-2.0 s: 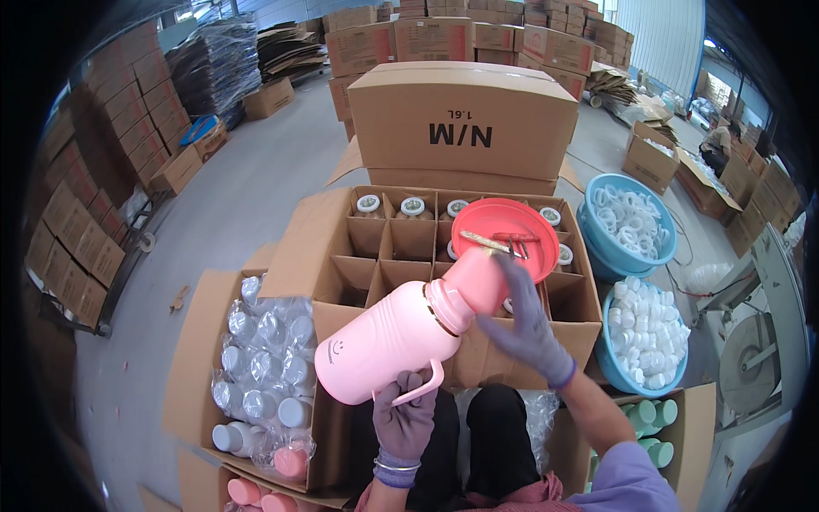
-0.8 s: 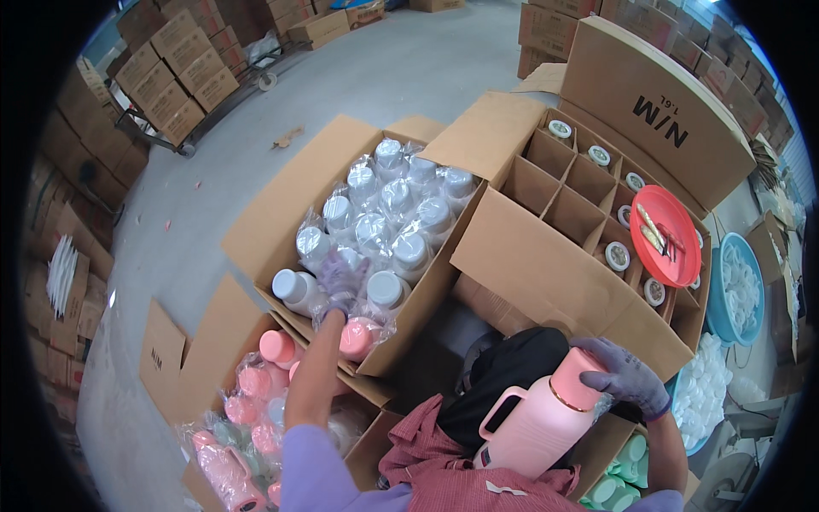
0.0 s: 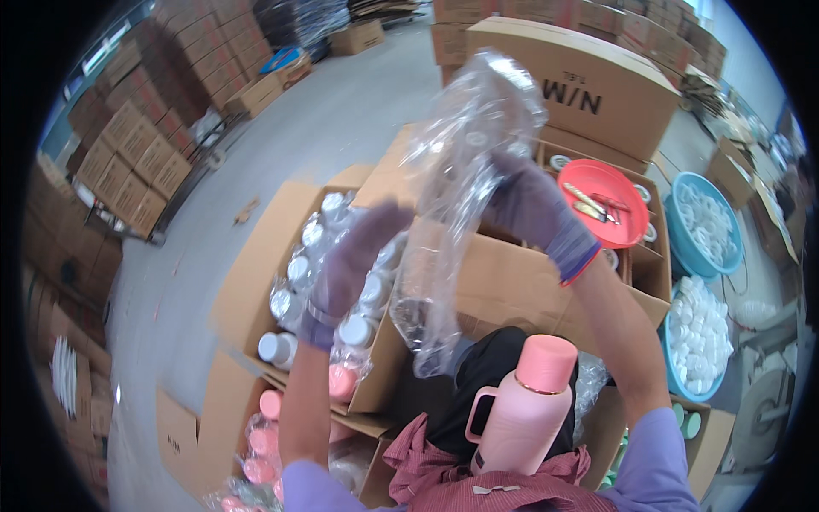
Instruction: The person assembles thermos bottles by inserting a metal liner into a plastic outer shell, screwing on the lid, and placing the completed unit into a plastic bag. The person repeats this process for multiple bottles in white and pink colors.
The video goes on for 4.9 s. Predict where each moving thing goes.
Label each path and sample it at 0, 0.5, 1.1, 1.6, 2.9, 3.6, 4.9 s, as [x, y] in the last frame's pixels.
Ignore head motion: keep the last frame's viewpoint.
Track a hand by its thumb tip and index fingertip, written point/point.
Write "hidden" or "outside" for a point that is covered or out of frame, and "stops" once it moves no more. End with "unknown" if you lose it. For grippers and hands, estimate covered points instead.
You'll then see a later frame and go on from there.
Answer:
pink thermos: [522, 420] [522, 420] [522, 420] [515, 429] [309, 362] stops
clear plastic bag: [458, 205] [529, 218] [540, 247] [554, 399] [288, 349] stops
white thermos shell: [282, 349] [282, 349] [282, 349] [282, 349] [275, 351] [279, 361] [513, 341]
pale grey cup lid: [270, 347] [270, 347] [270, 347] [270, 347] [270, 346] [266, 360] [526, 395]
left hand: [357, 274]/[400, 208] [514, 289]/[517, 273] [478, 321]/[488, 318] [448, 432]/[454, 425] [264, 357]/[262, 355] [310, 355]/[301, 354] [488, 405]/[488, 395]
right hand: [500, 151]/[483, 166] [550, 310]/[581, 258] [583, 320]/[590, 297] [540, 496]/[534, 485] [478, 377]/[467, 364] [457, 380]/[445, 366] [547, 413]/[510, 402]

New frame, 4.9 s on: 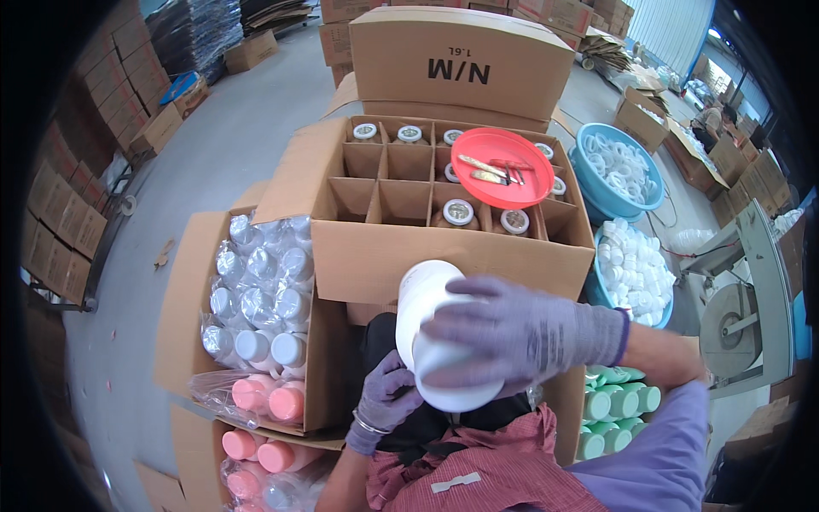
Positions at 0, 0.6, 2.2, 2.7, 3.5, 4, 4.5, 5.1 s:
white thermos shell: [433, 320] [473, 367] [467, 384] [457, 407] [460, 386] stops
pale grey cup lid: [457, 371] [531, 177] [495, 175] stops
grey thermos base with black plug: hidden [461, 305] [463, 343] [446, 362] [342, 214] [356, 219] [353, 232] [372, 309]
silver thermos liner: [365, 133] [365, 133] [365, 133] [365, 133] [365, 133] [360, 137] [430, 202] [456, 350]
left hand: [429, 390]/[426, 379] [439, 409]/[448, 399] [383, 346]/[401, 316] [422, 389]/[437, 345] [328, 215]/[332, 208] [336, 224]/[330, 210] [381, 242]/[401, 220] [346, 320]/[363, 300]
right hand: [488, 384]/[440, 382] [526, 207]/[532, 162] [512, 329]/[508, 293] [475, 366]/[446, 338] [356, 166]/[345, 157] [358, 150]/[357, 122] [455, 325]/[433, 267] [457, 362]/[457, 348]

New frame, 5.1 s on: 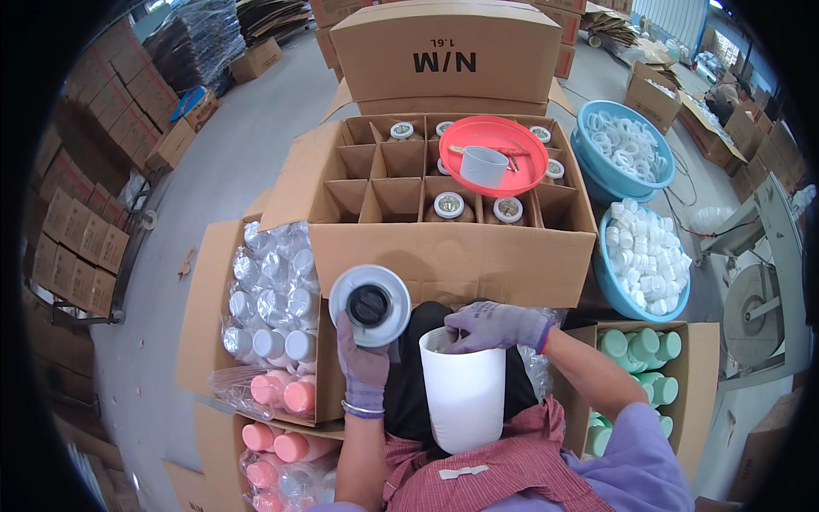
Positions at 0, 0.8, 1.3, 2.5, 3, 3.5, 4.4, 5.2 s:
white thermos shell: [463, 390] [461, 387] [461, 392] [498, 401] [465, 389] [487, 421] [500, 356] [466, 389]
grey thermos base with black plug: [370, 305] [459, 323] [456, 333] [497, 347] [480, 348] [519, 382] [570, 344] [473, 335]
left hand: [343, 317]/[360, 297] [450, 342]/[455, 317] [444, 347]/[451, 325] [503, 367]/[497, 342] [524, 375]/[512, 345] [475, 367]/[483, 347] [474, 374]/[494, 353] [444, 399]/[424, 355]
right hand: [452, 355]/[454, 340] [482, 291]/[470, 289] [470, 315]/[457, 307] [450, 316]/[436, 298] [461, 327]/[443, 316] [521, 400]/[500, 359] [562, 298]/[539, 303] [485, 355]/[458, 321]

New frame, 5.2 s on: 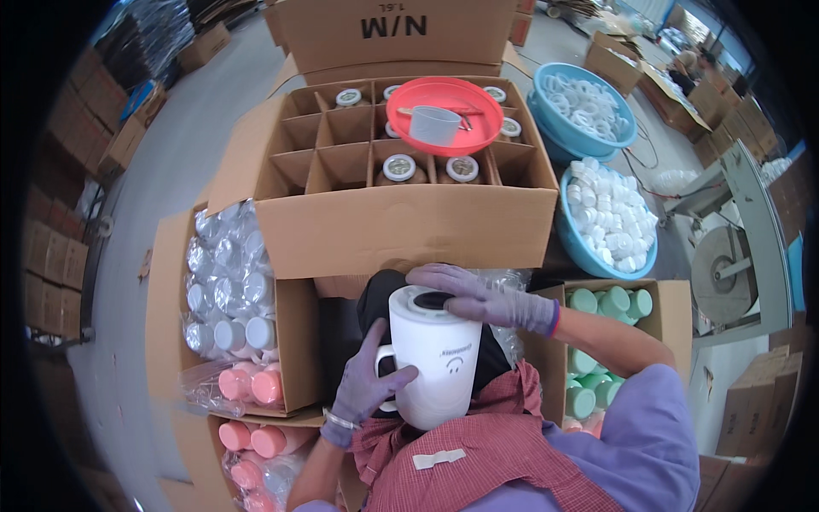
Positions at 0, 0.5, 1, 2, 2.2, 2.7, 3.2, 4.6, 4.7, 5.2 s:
white thermos shell: [434, 361] [448, 374] [436, 374] [367, 309] [376, 298] [347, 286] [326, 279] [427, 360] stops
pale grey cup lid: [434, 125] [434, 125] [434, 125] [434, 125] [434, 125] [434, 125] [404, 192] [404, 295] stops
grey thermos base with black plug: [434, 303] [453, 338] [436, 318] [291, 318] [297, 310] [284, 320] [266, 314] hidden hidden hidden
white stopper: hidden hidden hidden [547, 217] [481, 268] [412, 220] [397, 232] hidden hidden hidden
clear plastic bag: hidden hidden hidden hidden hidden hidden hidden [184, 329] [161, 324] [260, 174]
left hand: [412, 375]/[385, 330] [459, 404]/[418, 349] [436, 399]/[408, 351] [320, 357]/[347, 355] [331, 347]/[363, 333] [324, 337]/[349, 324] [307, 335]/[324, 323] [194, 343]/[197, 343] [170, 332]/[172, 324] [140, 282]/[160, 215]
right hand: [449, 323]/[416, 290] [454, 374]/[415, 330] [435, 371]/[403, 348] [538, 233]/[552, 206] [453, 299]/[472, 241] [403, 217]/[409, 177] [428, 209]/[390, 165] [440, 250]/[432, 241] [428, 237]/[420, 227] [267, 101]/[259, 122]

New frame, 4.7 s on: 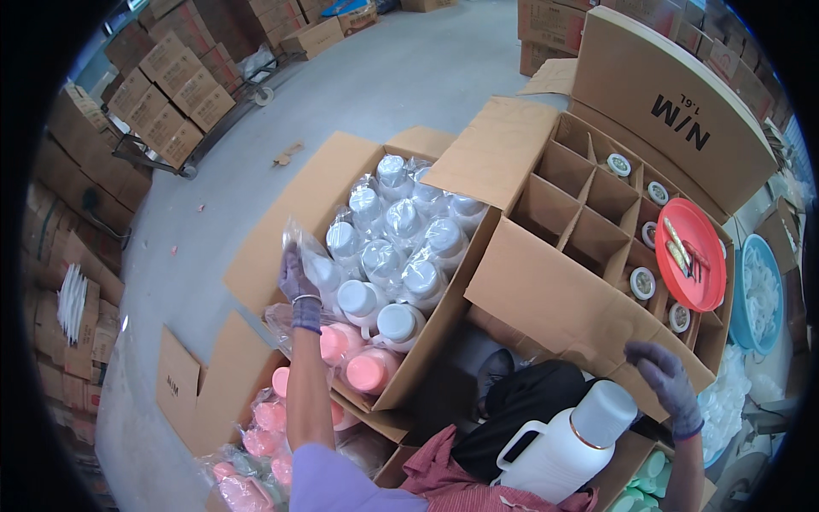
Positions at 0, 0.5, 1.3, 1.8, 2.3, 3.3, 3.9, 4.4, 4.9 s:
white thermos shell: [558, 454] [558, 454] [558, 454] [494, 458] [338, 445] [364, 448] stops
pale grey cup lid: [605, 411] [605, 411] [605, 411] [482, 415] [292, 450] [362, 442] stops
clear plastic bag: [307, 253] [564, 212] [604, 392] [498, 427] [335, 450] [366, 460] stops
pink thermos shell: [340, 416] [340, 416] [340, 416] [340, 416] [340, 416] [318, 413] [634, 411] [577, 460] [569, 462]
pink cup lid: [323, 411] [323, 411] [323, 411] [323, 411] [323, 411] [285, 409] [471, 457] [709, 287] [709, 287]
pink thermos base with black plug: hidden hidden hidden hidden hidden hidden [703, 356] [611, 421] [605, 424]
left hand: [297, 249]/[303, 241] [376, 256]/[445, 174] [484, 453]/[495, 435] [455, 459]/[459, 439] [350, 468]/[347, 459] [311, 418]/[280, 387] [471, 462]/[474, 429] [666, 273]/[654, 261] [574, 400]/[583, 373]
right hand: [638, 371]/[631, 350] [642, 164]/[620, 175] [562, 496]/[568, 489] outside/[535, 507] [417, 450]/[408, 439] [404, 449]/[399, 424] [719, 400]/[695, 356] [593, 451]/[608, 434] [602, 455]/[618, 420]

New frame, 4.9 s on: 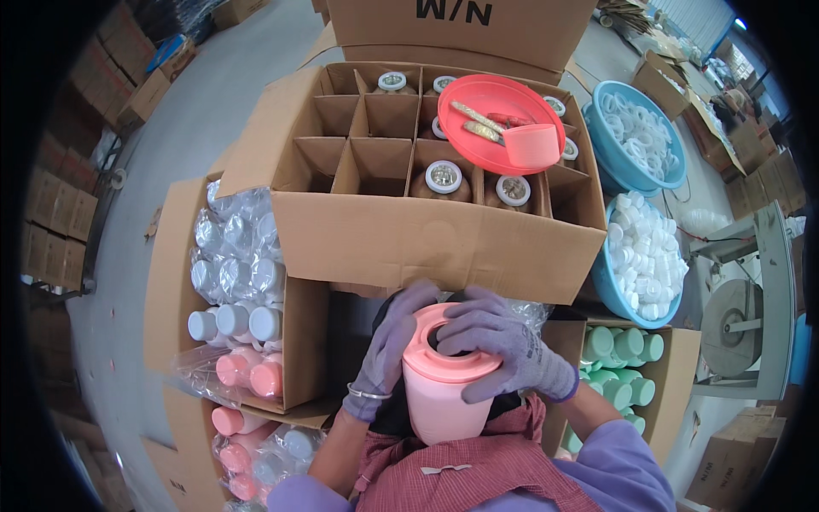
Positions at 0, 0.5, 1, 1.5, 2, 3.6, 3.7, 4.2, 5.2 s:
pink thermos shell: [448, 390] [451, 370] [451, 370] [451, 370] [451, 370] [452, 409] [457, 412] [508, 402] [509, 386]
pink thermos base with black plug: [452, 340] [450, 339] [345, 210] [339, 195] [320, 160] [459, 355] [466, 365] [553, 366] [560, 341]
silver thermos liner: [392, 83] [392, 83] [392, 83] [397, 91] [404, 129] hidden hidden hidden hidden
left hand: [408, 328]/[415, 297] [388, 366]/[397, 304] [328, 223]/[334, 213] [315, 213]/[326, 195] [345, 164]/[383, 141] [424, 321]/[434, 301] [432, 313]/[439, 292] [446, 396]/[450, 377] [444, 362]/[449, 349]
right hand: [478, 373]/[471, 330] [506, 341]/[496, 295] [389, 238]/[390, 194] [392, 95]/[400, 78] [426, 245]/[399, 198] [476, 401]/[459, 363] [485, 420]/[469, 381] [553, 362]/[539, 341] [540, 333]/[523, 302]

